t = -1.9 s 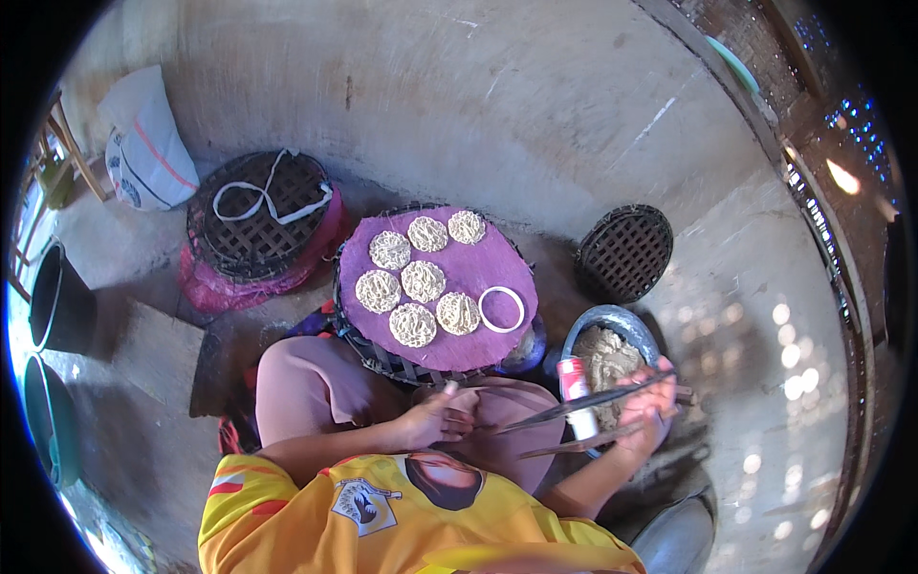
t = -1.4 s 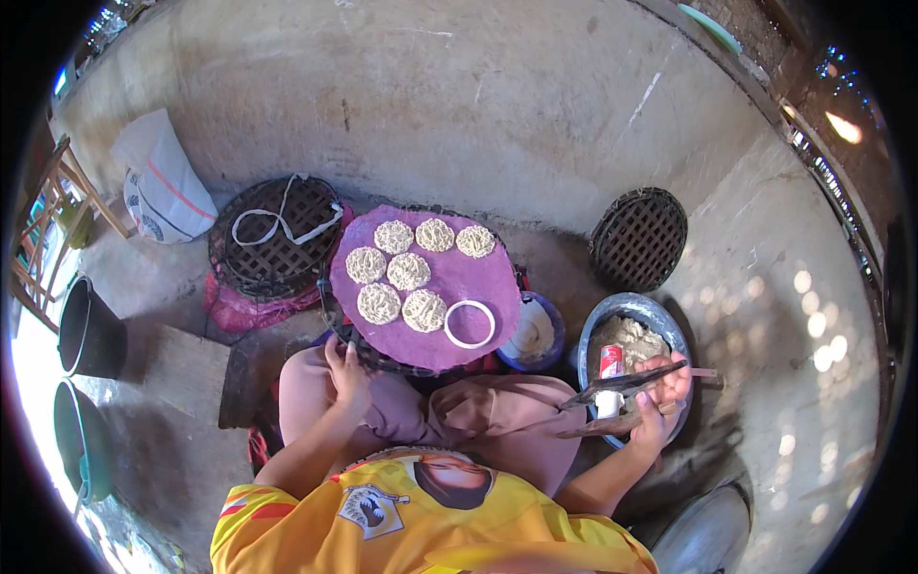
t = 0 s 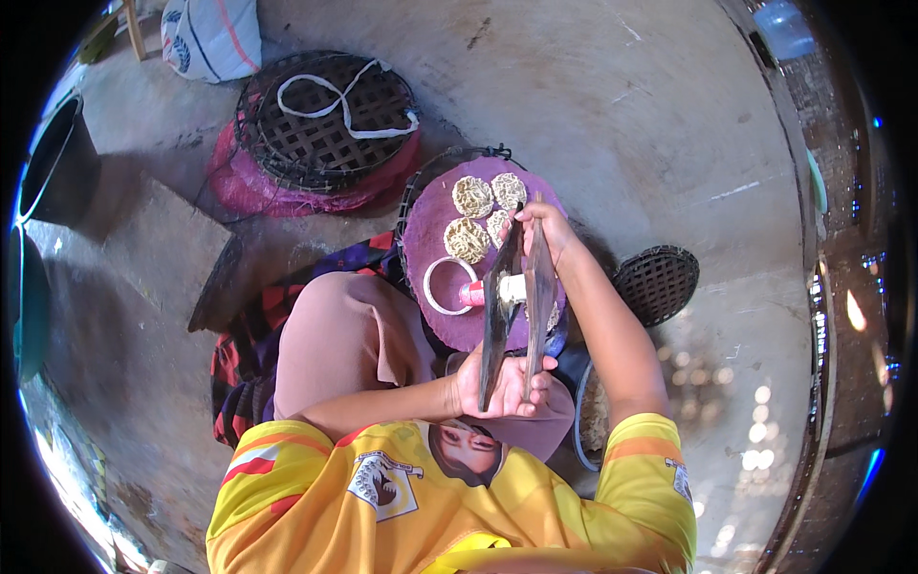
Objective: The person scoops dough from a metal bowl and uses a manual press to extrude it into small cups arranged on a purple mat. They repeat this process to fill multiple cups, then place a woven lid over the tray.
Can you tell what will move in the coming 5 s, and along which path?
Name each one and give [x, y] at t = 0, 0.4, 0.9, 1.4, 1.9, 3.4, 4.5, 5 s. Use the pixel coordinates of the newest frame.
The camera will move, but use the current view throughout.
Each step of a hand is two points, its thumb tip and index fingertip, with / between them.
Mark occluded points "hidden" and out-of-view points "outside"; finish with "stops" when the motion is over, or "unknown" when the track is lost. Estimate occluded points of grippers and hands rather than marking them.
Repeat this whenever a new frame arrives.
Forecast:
dark wooden press handle with red barrel: [495, 294] [484, 295] [492, 271] [490, 279] [486, 282] [302, 193] stops
wooden press handle with white plunger: [536, 290] [520, 287] [522, 265] [518, 277] [510, 273] [317, 167] stops
left hand: [509, 329]/[553, 364] [496, 328]/[537, 361] [509, 309]/[533, 339] [506, 326]/[524, 355] [512, 335]/[516, 366] [344, 222]/[345, 240] stops
right hand: [518, 214]/[511, 214] [487, 194]/[494, 214] [507, 162]/[509, 192] [497, 169]/[502, 195] [528, 242]/[491, 240] [451, 342]/[470, 301] [446, 327]/[481, 274] [439, 319]/[499, 256]

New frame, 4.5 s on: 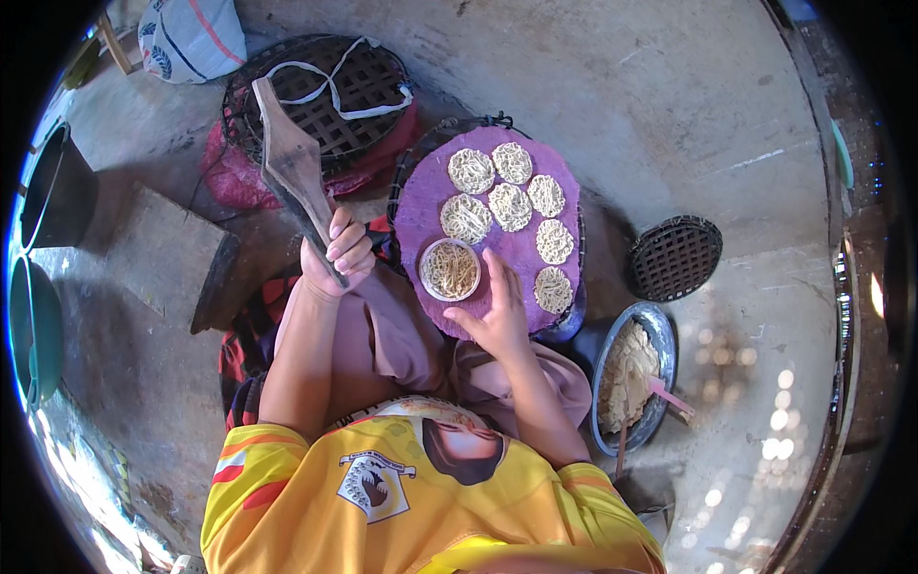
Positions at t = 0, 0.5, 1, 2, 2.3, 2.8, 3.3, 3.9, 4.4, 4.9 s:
white ring mold: [449, 270] [452, 271] [515, 276] [501, 275] stops
dark wooden press handle with red barrel: [280, 187] [279, 187] [280, 186] [585, 380] [634, 296] [597, 407] [622, 314] [652, 334] [639, 381] [632, 366]
wooden press handle with white plunger: [293, 156] [292, 156] [295, 155] [661, 493] [740, 406] [720, 486] [707, 437] [696, 467] stops
left hand: [331, 204]/[329, 235] [332, 204]/[329, 235] [329, 210]/[332, 237] [569, 377]/[596, 356] [627, 302]/[647, 276] [612, 402]/[628, 381] [621, 347]/[628, 331] [653, 364]/[655, 353] [641, 399]/[646, 385] [624, 399]/[630, 384]
right hand: [447, 314]/[483, 256] [441, 305]/[501, 235] [498, 301]/[562, 248] [668, 372]/[651, 341] [635, 382]/[641, 329] [618, 430]/[639, 374] [645, 421]/[610, 409] [649, 429]/[657, 417] [671, 416]/[684, 411] [646, 417]/[644, 417]

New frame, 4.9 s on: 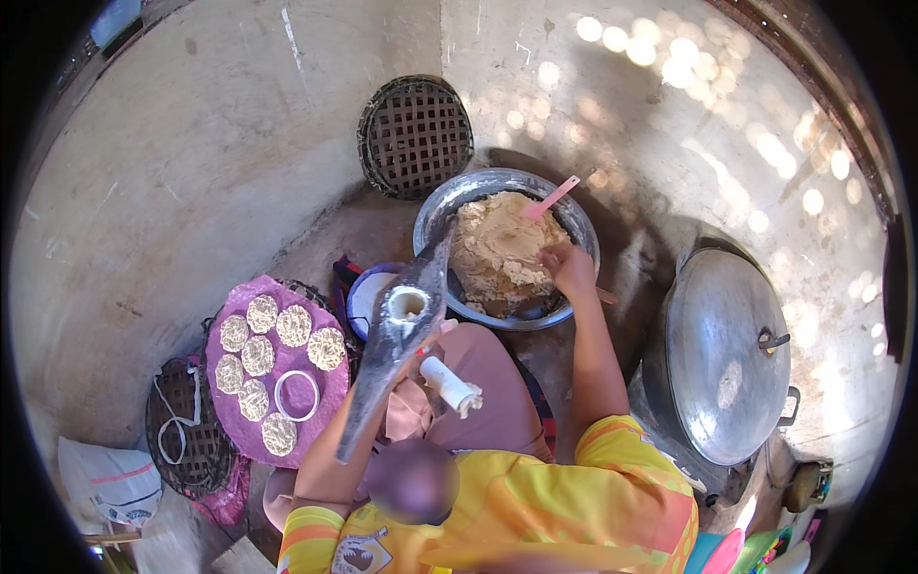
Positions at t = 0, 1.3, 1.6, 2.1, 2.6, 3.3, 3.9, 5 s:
dark wooden press handle with red barrel: [406, 309] [392, 306] [377, 225] [423, 205] [402, 210] [401, 181] [431, 207] [311, 311]
wooden press handle with white plunger: [446, 383] [446, 383] [446, 383] [446, 383] [446, 383] [446, 383] [446, 383] [379, 337]
brown wooden spatula: [591, 287] [553, 273] [545, 277] [532, 194] [505, 214] [500, 204] [538, 202] [555, 263]
left hand: [445, 328]/[433, 313] [440, 321]/[425, 294] [401, 236]/[398, 209] [428, 201]/[423, 173] [395, 209]/[386, 188] [395, 166]/[409, 154] [423, 205]/[417, 181] [317, 324]/[299, 303]
right hand: [544, 254]/[548, 253] [541, 270]/[541, 273] [533, 272]/[539, 284] [551, 201]/[543, 186] [480, 225]/[473, 212] [508, 208]/[496, 208] [533, 207]/[523, 193] [417, 256]/[402, 224]

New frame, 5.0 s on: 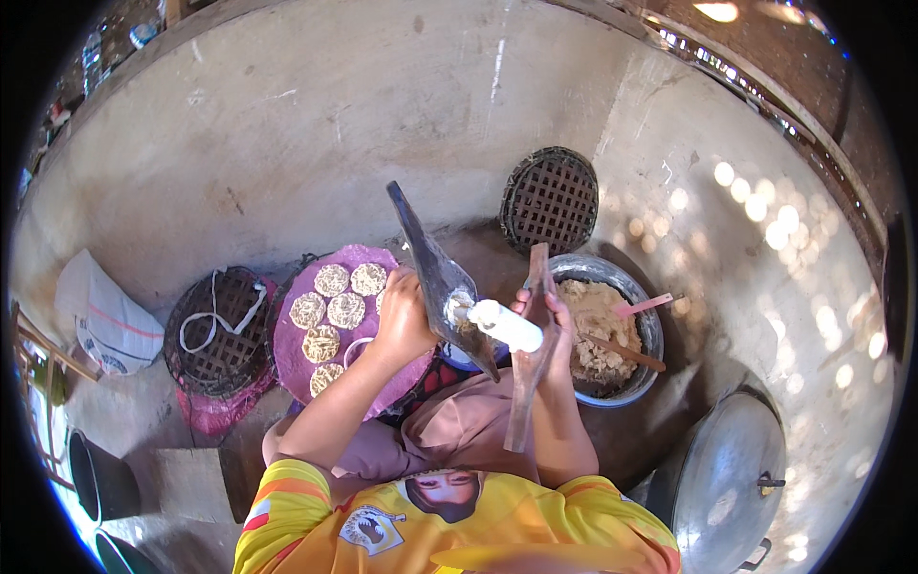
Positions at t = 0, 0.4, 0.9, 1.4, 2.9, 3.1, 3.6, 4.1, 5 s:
dark wooden press handle with red barrel: [449, 297] [411, 343] [419, 358] [407, 349] [400, 343] [401, 344] [358, 359] [198, 421] [275, 464]
wooden press handle with white plunger: [528, 337] [414, 374] [394, 402] [398, 335] [398, 327] [399, 330] [343, 335] [216, 414] [287, 454]
left hand: [446, 310]/[444, 285] [400, 354]/[398, 330] [414, 364]/[390, 328] [406, 369]/[471, 382] [418, 360]/[445, 377] [420, 363]/[443, 380] [371, 369]/[382, 393] [225, 448]/[253, 462] [267, 467]/[280, 486]
right hand: [551, 298]/[544, 269] [457, 354]/[477, 302] [428, 314]/[407, 267] [388, 259]/[383, 271] [347, 252]/[369, 278] [344, 253]/[366, 279] [403, 295]/[387, 321] [401, 364]/[367, 344] [391, 361]/[380, 328]

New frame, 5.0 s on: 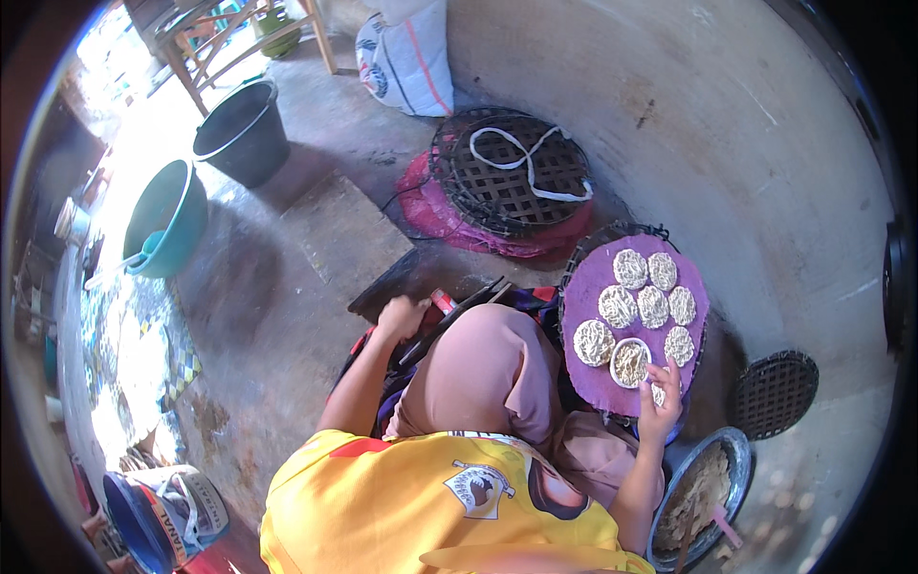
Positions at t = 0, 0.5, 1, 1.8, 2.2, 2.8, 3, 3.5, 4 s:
low wooden stool: [349, 241] [339, 234] [304, 259] [351, 123] stops
left hand: [427, 300]/[414, 321] [431, 263]/[415, 241] [330, 328]/[305, 312] [445, 169]/[445, 163] [581, 263]/[573, 247] [580, 240]/[572, 232] [521, 228]/[521, 217] [440, 306]/[457, 294] [511, 273]/[522, 271]
right hand: [644, 384]/[668, 358] [639, 380]/[662, 351] [637, 383]/[656, 357] [676, 386]/[700, 365] [672, 413]/[683, 407] [660, 420]/[665, 417] [667, 431]/[673, 426] [683, 426]/[692, 419] [661, 430]/[669, 423]

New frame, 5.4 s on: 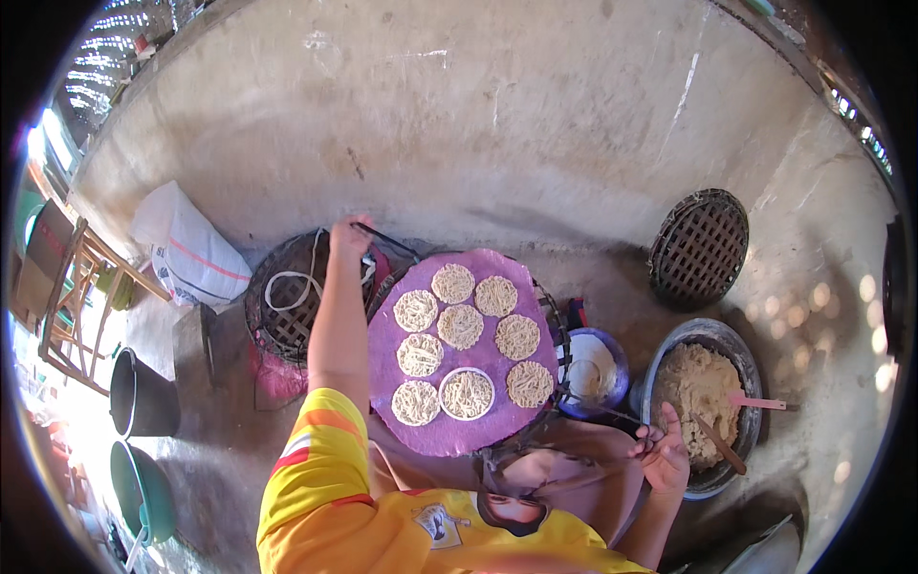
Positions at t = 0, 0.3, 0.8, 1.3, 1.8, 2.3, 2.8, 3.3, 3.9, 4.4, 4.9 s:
white ring mold: [466, 393] [466, 393] [466, 393] [466, 393] [466, 393] [466, 393] [466, 393] [466, 393] [466, 393] [466, 393] [292, 445]
woven tray with purple mat and cord handles: [462, 352] [458, 354] [462, 355] [461, 365] [464, 361] [448, 374] [380, 407] [219, 484] [286, 473] [298, 465] [298, 465]
left hand: [354, 216]/[356, 215] [302, 199]/[315, 193] [405, 246]/[410, 264] [381, 294]/[386, 287] [363, 299]/[393, 309] [270, 202]/[272, 206] [123, 269]/[140, 248] [97, 509]/[92, 481] [212, 556]/[205, 553] [266, 509]/[244, 520] [329, 430]/[298, 430]
right hand: [664, 444]/[665, 405] [685, 435]/[684, 391] [755, 469]/[736, 414] [768, 384]/[769, 326] [752, 284]/[742, 236] [760, 244]/[747, 213] [662, 97]/[637, 75] [203, 251]/[234, 223] [271, 350]/[266, 333] [381, 398]/[370, 379] [549, 414]/[547, 389]

